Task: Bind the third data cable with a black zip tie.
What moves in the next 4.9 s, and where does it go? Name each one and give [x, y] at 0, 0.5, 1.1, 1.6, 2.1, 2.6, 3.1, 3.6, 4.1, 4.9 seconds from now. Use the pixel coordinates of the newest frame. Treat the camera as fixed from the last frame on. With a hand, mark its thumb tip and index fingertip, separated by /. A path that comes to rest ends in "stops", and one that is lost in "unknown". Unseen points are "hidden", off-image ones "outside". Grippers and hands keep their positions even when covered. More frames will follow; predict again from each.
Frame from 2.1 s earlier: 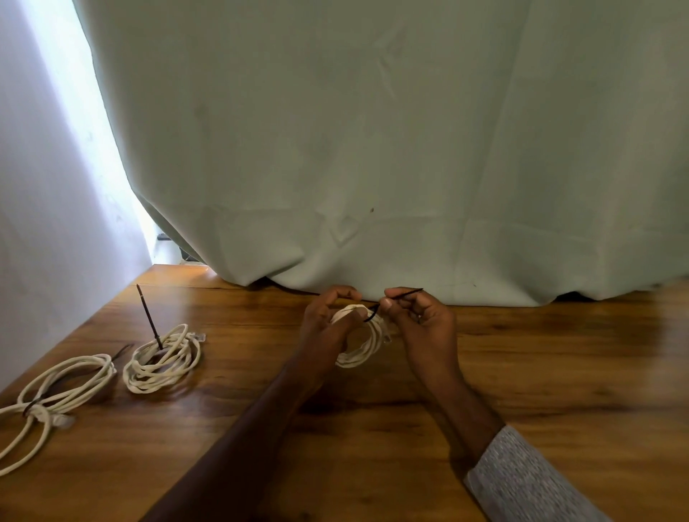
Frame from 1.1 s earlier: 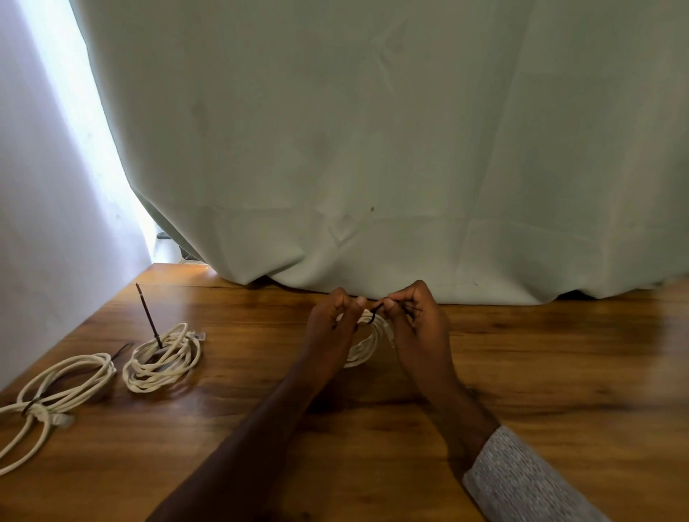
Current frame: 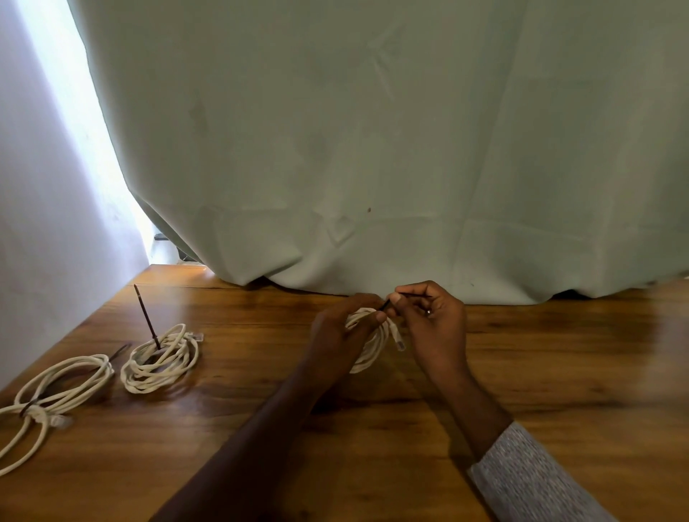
small white cable coil with black zip tie: [368, 339] [363, 332] [371, 325] [373, 338] [313, 357] [254, 373] [256, 375] [248, 379] stops
medium white cable coil with black zip tie: [160, 361] [160, 361] [160, 361] [160, 361] [160, 361] [160, 361] [160, 361] [160, 361] [160, 361] [147, 355]
figure-eight white cable bundle: [39, 407] [39, 407] [39, 407] [39, 407] [39, 407] [39, 407] [39, 407] [39, 407] [49, 401] [66, 405]
left hand: [380, 311]/[383, 303] [371, 313]/[372, 306] [370, 315]/[376, 309] [368, 311]/[372, 305] [293, 326]/[295, 329] [235, 349]/[237, 352] [224, 339]/[229, 348] [179, 367]/[184, 377] outside [21, 438]/[43, 410]
right hand: [395, 295]/[397, 292] [401, 289]/[387, 298] [393, 290]/[383, 307] [385, 291]/[376, 295] [323, 334]/[328, 319] [266, 344]/[274, 348] [278, 331]/[282, 330] [233, 336]/[233, 337] [158, 330]/[181, 337] [142, 344]/[175, 345]

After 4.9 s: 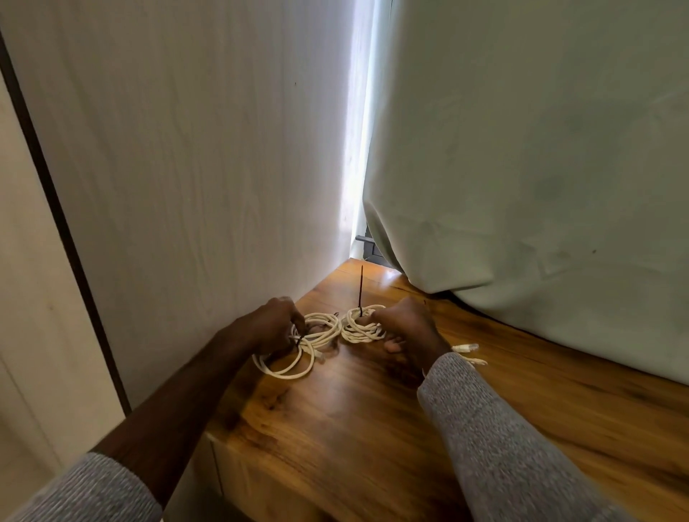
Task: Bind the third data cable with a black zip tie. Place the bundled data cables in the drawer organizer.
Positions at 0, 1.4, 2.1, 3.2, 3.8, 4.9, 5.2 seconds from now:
medium white cable coil with black zip tie: [363, 325] [466, 323] outside hidden hidden hidden hidden
figure-eight white cable bundle: [300, 341] [381, 323] outside hidden hidden hidden hidden
left hand: [291, 352]/[303, 338] [383, 326]/[383, 315] outside unknown
right hand: [364, 315]/[382, 324] [482, 315]/[499, 321] outside unknown

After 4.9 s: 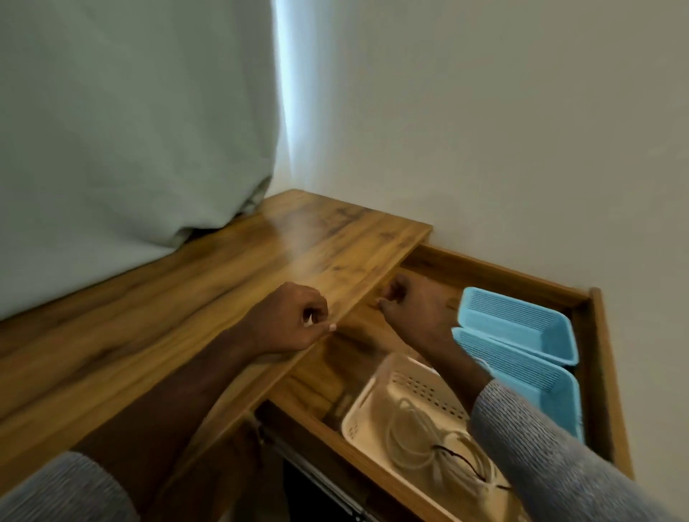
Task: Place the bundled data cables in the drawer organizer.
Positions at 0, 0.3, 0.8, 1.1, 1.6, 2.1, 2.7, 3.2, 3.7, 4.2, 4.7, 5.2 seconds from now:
small white cable coil with black zip tie: outside outside outside outside outside outside [153, 311] [387, 288] [514, 307] [513, 330] [521, 332] [528, 338]
left hand: [338, 327]/[322, 329] [167, 315]/[154, 327] outside outside outside outside [101, 318]/[88, 342] [332, 287]/[323, 298] [446, 306]/[437, 317] [467, 321]/[456, 330] [472, 324]/[459, 333] [483, 341]/[469, 351]
right hand: [379, 302]/[384, 301] [202, 310]/[207, 304] outside outside outside outside [164, 293]/[181, 291] [400, 275]/[407, 277] [534, 298]/[537, 305] [531, 323]/[543, 333] [544, 340]/[553, 344] [556, 361]/[553, 360]

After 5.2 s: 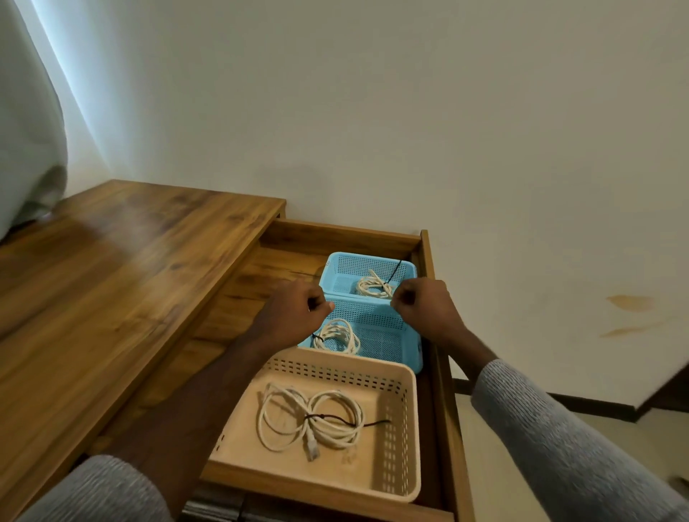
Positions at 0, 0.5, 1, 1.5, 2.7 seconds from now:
wooden drawer: [301, 355] [301, 355] [298, 352] [276, 345] [213, 342]
left hand: [332, 304]/[320, 318] [408, 385]/[392, 394] [472, 435]/[446, 418] [384, 418]/[372, 394] [164, 371]/[139, 344]
right hand: [396, 302]/[394, 302] [439, 378]/[441, 375] [440, 387]/[439, 380] [373, 379]/[367, 365] [183, 343]/[162, 313]

